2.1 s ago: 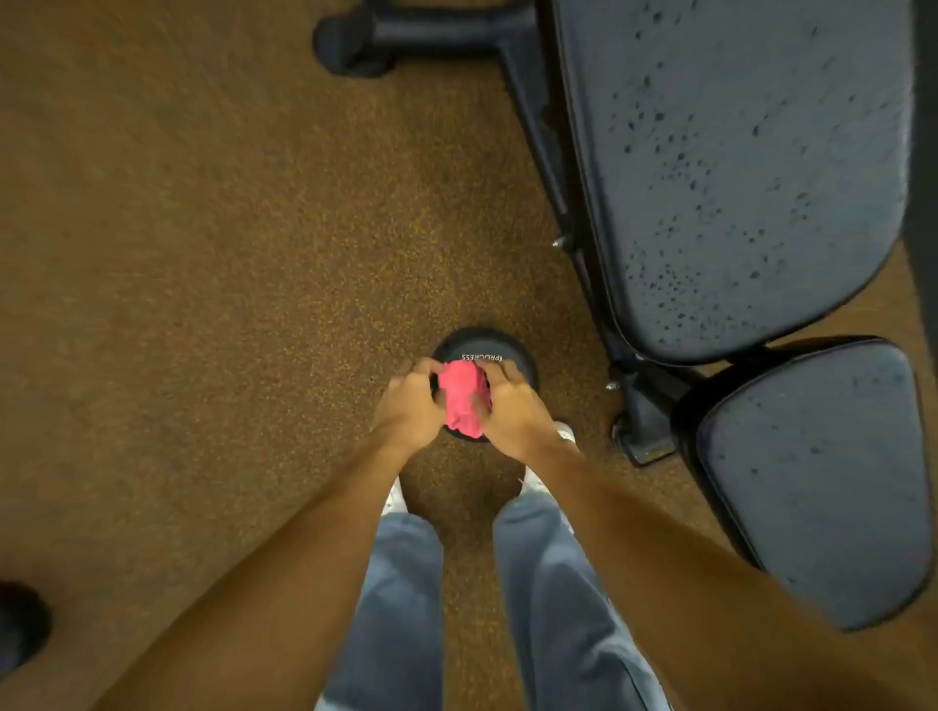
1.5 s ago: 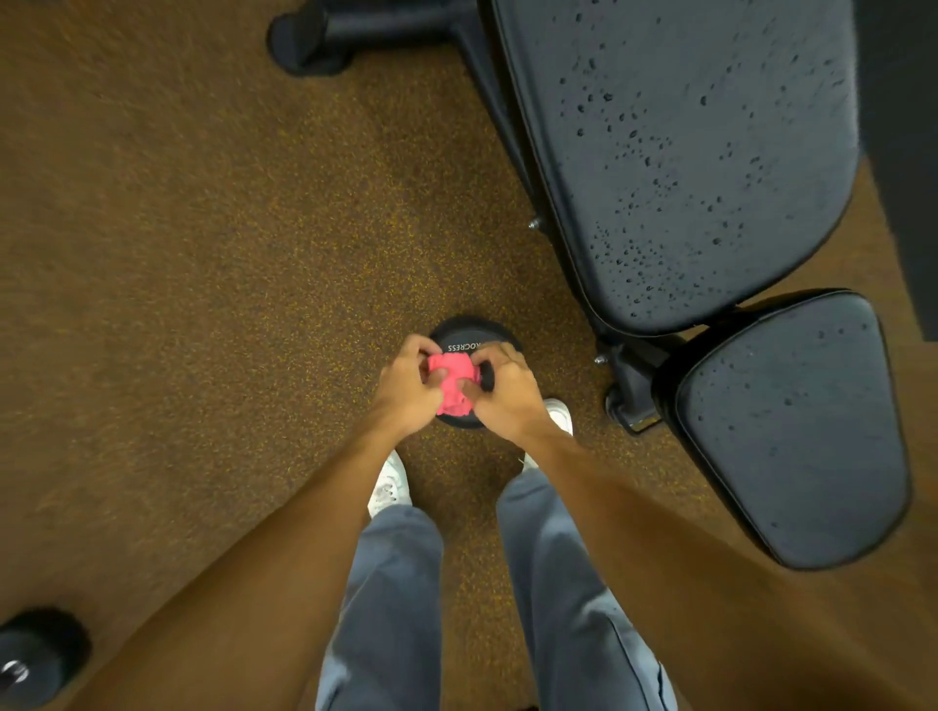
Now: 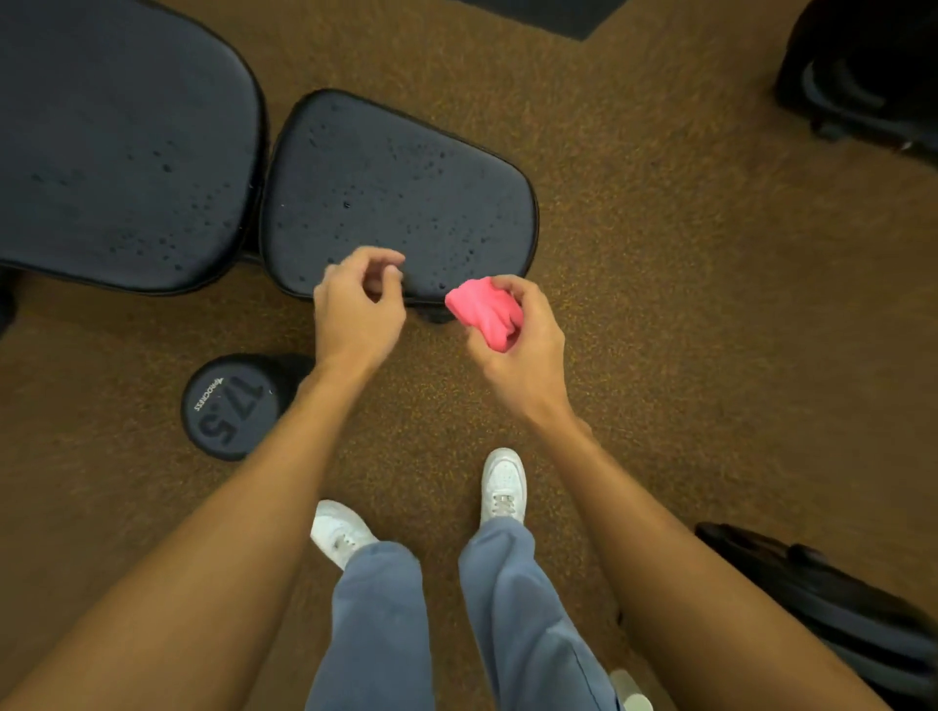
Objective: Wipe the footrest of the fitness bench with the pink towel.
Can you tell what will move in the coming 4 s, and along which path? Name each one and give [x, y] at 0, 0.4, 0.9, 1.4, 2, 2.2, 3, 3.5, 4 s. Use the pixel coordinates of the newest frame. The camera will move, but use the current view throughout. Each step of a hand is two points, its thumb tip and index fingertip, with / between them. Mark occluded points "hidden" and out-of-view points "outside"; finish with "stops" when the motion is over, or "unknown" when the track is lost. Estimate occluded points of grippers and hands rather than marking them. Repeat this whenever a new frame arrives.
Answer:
pink towel: [485, 311] [497, 277] [488, 271] [489, 273] [490, 270] [485, 289] [454, 290] [460, 291] [464, 281]
left hand: [390, 271]/[402, 264] [392, 219]/[375, 177] [389, 222]/[375, 177] [390, 226]/[377, 183] [392, 216]/[380, 176] [389, 214]/[378, 173] [382, 210]/[371, 169] stops
right hand: [473, 334]/[496, 287] [495, 302]/[506, 249] [474, 280]/[498, 240] [480, 282]/[496, 242] [479, 280]/[482, 248] [475, 298]/[472, 266] [446, 303]/[435, 270] [449, 301]/[440, 267] [453, 291]/[446, 255]

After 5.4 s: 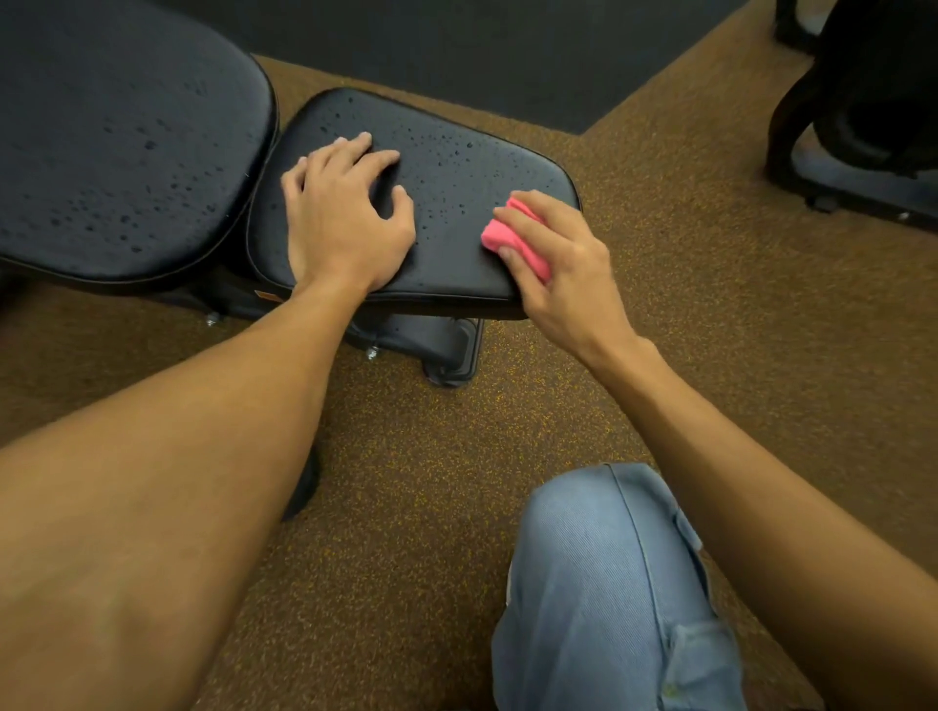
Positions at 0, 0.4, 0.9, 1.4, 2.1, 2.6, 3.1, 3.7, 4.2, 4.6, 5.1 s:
pink towel: [516, 237] [528, 233] [555, 211] [534, 195] [532, 209] [530, 179] [528, 166] [504, 182] [491, 167] [480, 167] [499, 163]
right hand: [502, 241]/[501, 207] [515, 237]/[518, 199] [539, 211]/[546, 175] [519, 198]/[523, 167] [513, 217]/[511, 183] [511, 184]/[514, 154] [507, 164]/[513, 140] [489, 192]/[487, 156] [474, 177]/[472, 145] [462, 175]/[459, 144] [479, 167]/[478, 142]

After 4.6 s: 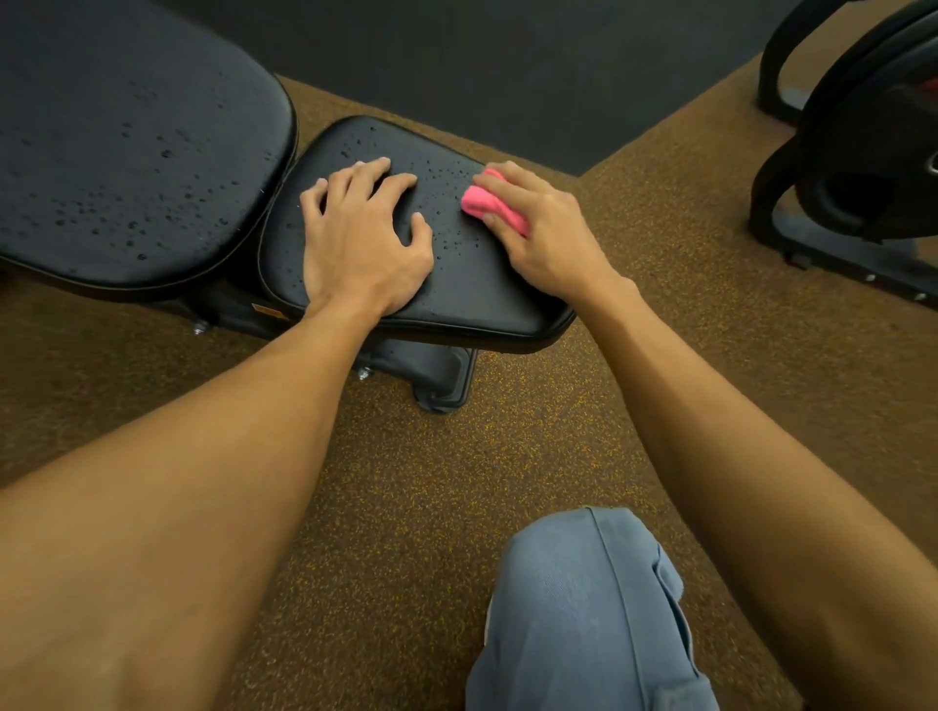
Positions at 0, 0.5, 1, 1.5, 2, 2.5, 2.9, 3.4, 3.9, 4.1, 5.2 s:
pink towel: [495, 204] [514, 201] [517, 195] [500, 207] [489, 222] [489, 253] [477, 257] [500, 286] [580, 279] [601, 249] [565, 196]
right hand: [478, 210]/[476, 180] [495, 204]/[494, 180] [501, 196]/[502, 172] [486, 211]/[486, 184] [475, 233]/[473, 195] [466, 256]/[464, 223] [453, 261]/[447, 233] [486, 283]/[480, 248] [569, 273]/[592, 245] [590, 241]/[601, 227] [553, 173]/[538, 203]

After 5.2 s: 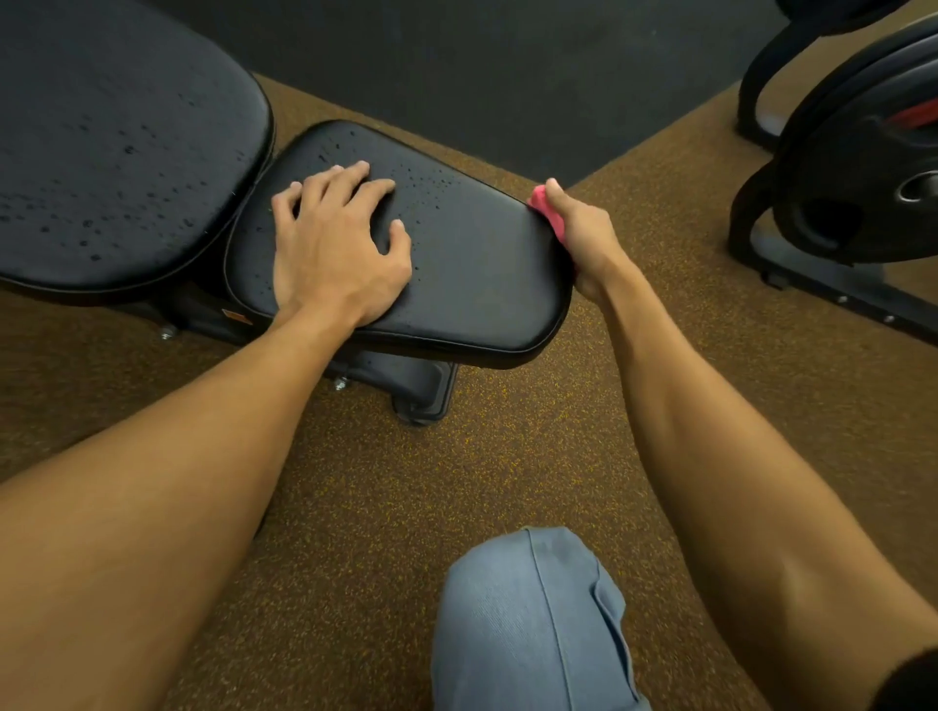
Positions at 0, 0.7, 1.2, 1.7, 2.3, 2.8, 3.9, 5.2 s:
pink towel: [548, 210] [540, 196] [510, 312] [462, 356] [441, 355] [417, 363] [458, 335] [437, 293]
left hand: [398, 220]/[385, 180] [398, 221]/[385, 181] [394, 223]/[379, 185] [391, 226]/[379, 191] [372, 234]/[378, 198] [369, 237]/[378, 199] [335, 211]/[342, 188] [342, 199]/[346, 165]
right hand: [537, 186]/[521, 216] [518, 188]/[512, 195] [531, 320]/[521, 269] [464, 376]/[453, 317] [447, 372]/[444, 314] [432, 368]/[420, 322] [460, 328]/[461, 269] [436, 297]/[421, 247]

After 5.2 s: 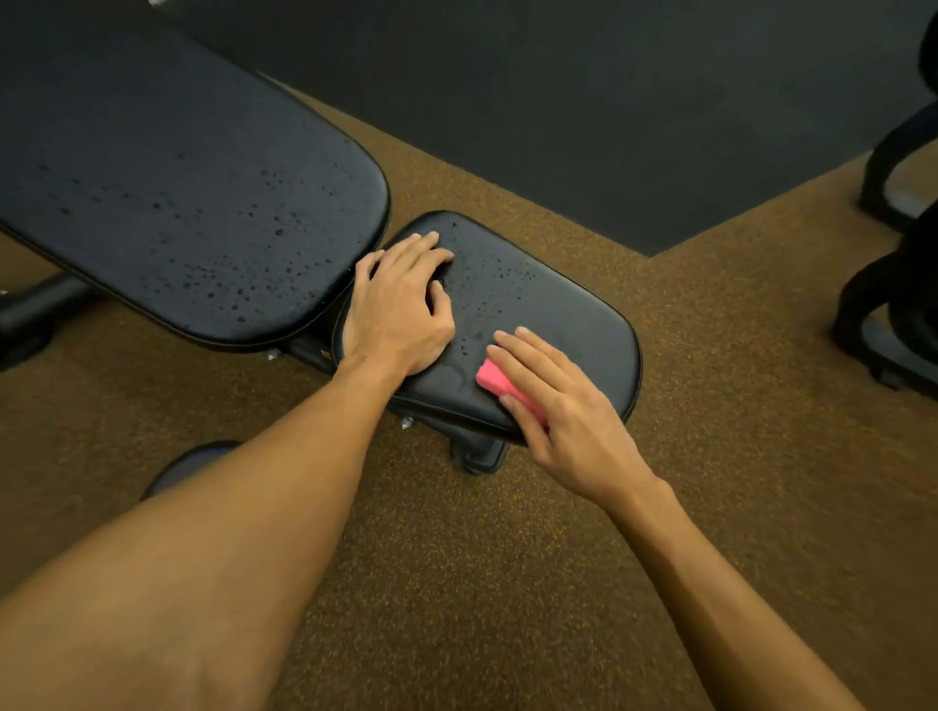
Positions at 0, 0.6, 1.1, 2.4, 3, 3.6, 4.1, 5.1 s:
pink towel: [507, 386] [526, 367] [534, 331] [518, 324] [535, 270] [488, 275] [475, 269] [493, 254]
left hand: [436, 286]/[444, 254] [429, 280]/[438, 252] [437, 278]/[442, 249] [437, 273]/[441, 241] [438, 271]/[441, 238] [436, 270]/[430, 233] [430, 270]/[424, 235] [407, 273]/[399, 242]
right hand: [506, 390]/[499, 341] [524, 370]/[515, 325] [529, 335]/[534, 292] [518, 329]/[513, 289] [531, 271]/[539, 244] [488, 279]/[481, 245] [474, 274]/[470, 240] [489, 255]/[490, 226]

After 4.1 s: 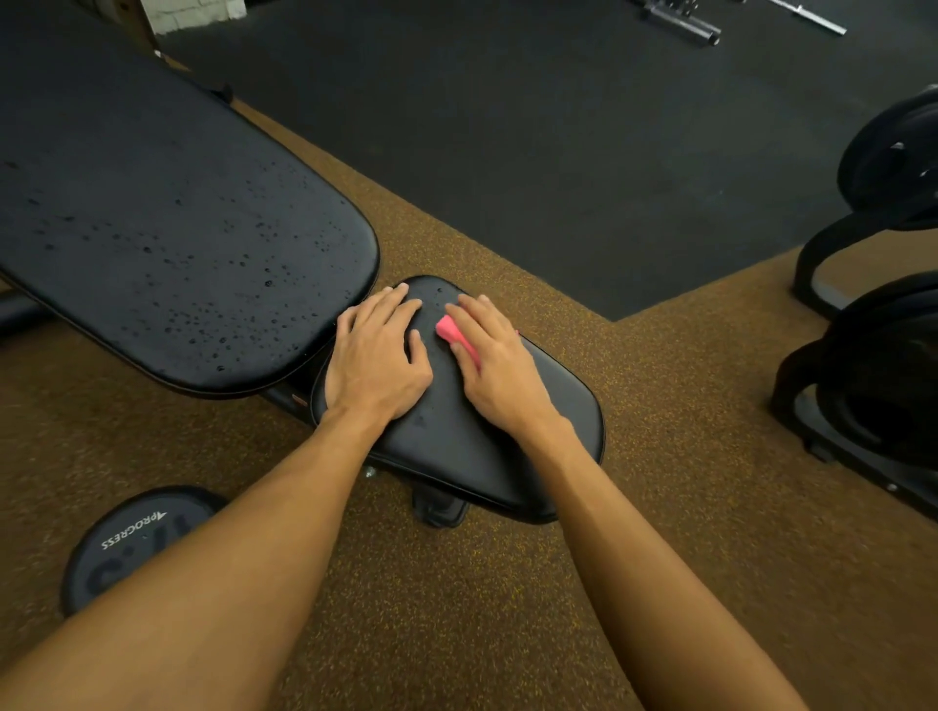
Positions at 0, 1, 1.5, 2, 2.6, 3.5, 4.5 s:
pink towel: [456, 334] [474, 322] [453, 307] [447, 292] [405, 301] [415, 311] [423, 300]
left hand: [414, 332]/[410, 298] [391, 332]/[386, 301] [386, 329]/[377, 297] [379, 328]/[373, 301] [370, 331]/[364, 305] [364, 334]/[358, 313] [364, 333]/[359, 312]
right hand: [455, 340]/[454, 307] [471, 323]/[473, 295] [455, 311]/[454, 283] [443, 291]/[446, 269] [407, 303]/[399, 279] [413, 312]/[401, 288] [420, 300]/[413, 274]

